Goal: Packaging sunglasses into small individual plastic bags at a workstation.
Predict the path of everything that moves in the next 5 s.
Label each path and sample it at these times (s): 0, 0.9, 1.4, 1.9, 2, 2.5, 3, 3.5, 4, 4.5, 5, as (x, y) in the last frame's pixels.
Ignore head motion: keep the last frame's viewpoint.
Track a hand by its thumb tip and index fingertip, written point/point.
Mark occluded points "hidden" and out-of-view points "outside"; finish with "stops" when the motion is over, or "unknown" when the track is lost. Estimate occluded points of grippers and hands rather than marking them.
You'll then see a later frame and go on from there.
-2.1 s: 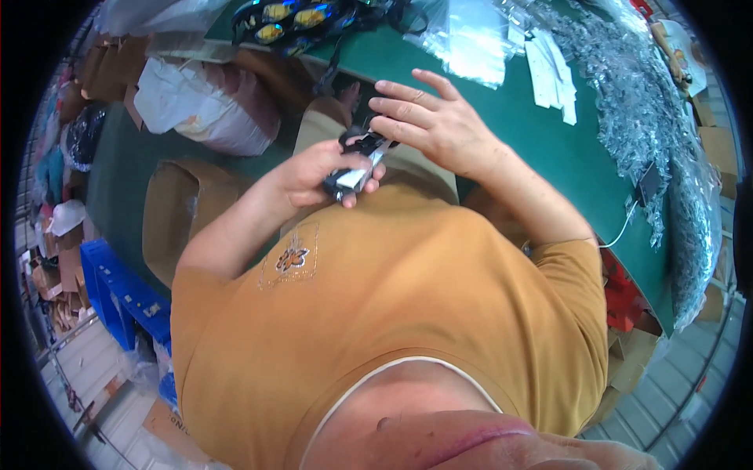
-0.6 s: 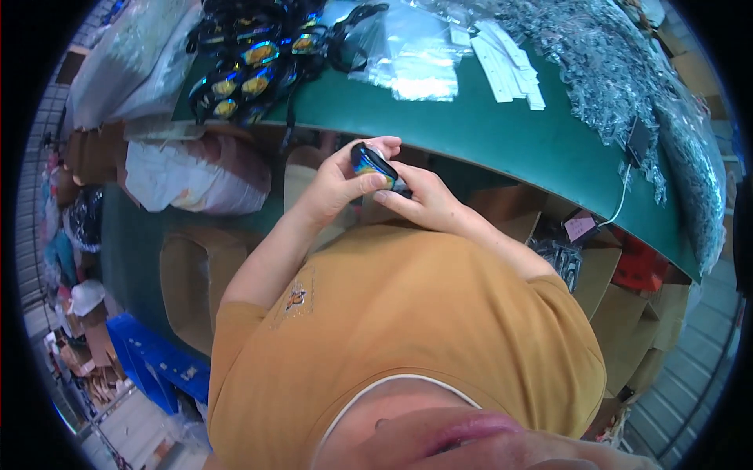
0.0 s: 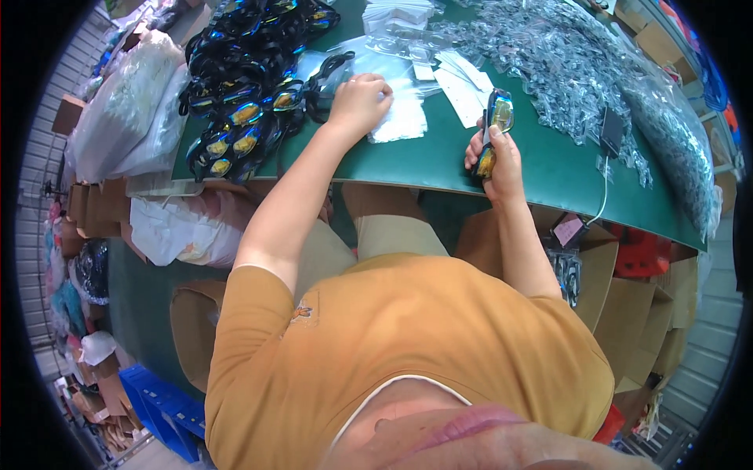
black goggles with mirrored lenses: (493, 133) (488, 134) (488, 135) (488, 136) (488, 135) (476, 151) (368, 201) (382, 198) (374, 210) (376, 206) (370, 197)
small clear plastic bag: hidden (392, 103) (399, 106) (404, 128) (403, 146) (359, 256) (359, 248) (355, 244) (345, 227) (355, 229) (359, 224)
left hand: (390, 100)/(385, 91) (401, 93)/(387, 87) (407, 155)/(401, 111) (427, 200)/(425, 171) (413, 204)/(412, 190) (355, 246)/(355, 231) (358, 238)/(354, 221) (345, 231)/(347, 233) (338, 221)/(338, 217) (347, 225)/(342, 226) (357, 236)/(350, 233)
right hand: (495, 126)/(479, 124) (487, 133)/(473, 128) (484, 134)/(471, 128) (485, 135)/(472, 128) (483, 135)/(470, 128) (466, 165)/(450, 152) (365, 228)/(366, 213) (374, 222)/(372, 207) (369, 232)/(366, 219) (362, 221)/(360, 211) (358, 223)/(357, 205)

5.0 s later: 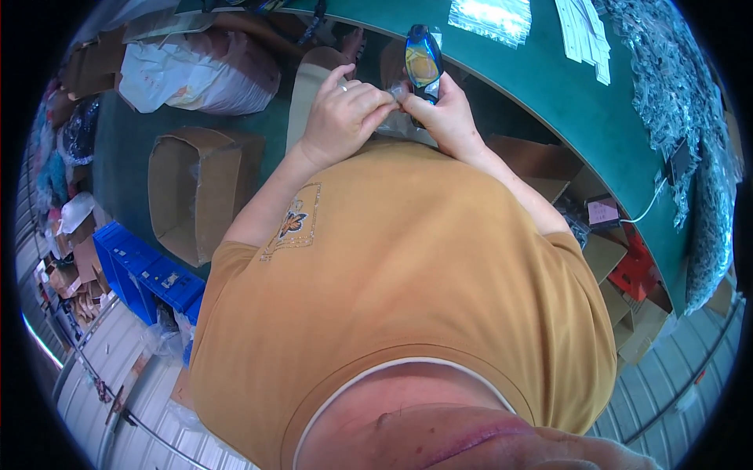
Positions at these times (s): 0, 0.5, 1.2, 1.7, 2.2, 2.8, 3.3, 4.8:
black goggles with mirrored lenses: (424, 70) (412, 82) (409, 85) (426, 70) (411, 109) (429, 94) (415, 112) (416, 92)
small clear plastic bag: (398, 96) (393, 110) (389, 115) (393, 110) (402, 90) (388, 84) (407, 104) (393, 72)
left hand: (391, 109)/(384, 103) (391, 115)/(388, 105) (383, 101)/(380, 90) (375, 100)/(367, 100) (382, 85)/(385, 75) (385, 113)/(385, 110) (396, 111)/(401, 108) (398, 113)/(397, 108)
right hand: (398, 95)/(403, 74) (399, 109)/(402, 80) (397, 118)/(394, 86) (405, 101)/(409, 76) (422, 133)/(432, 106) (441, 73)/(410, 89) (424, 129)/(430, 110) (406, 106)/(414, 95)

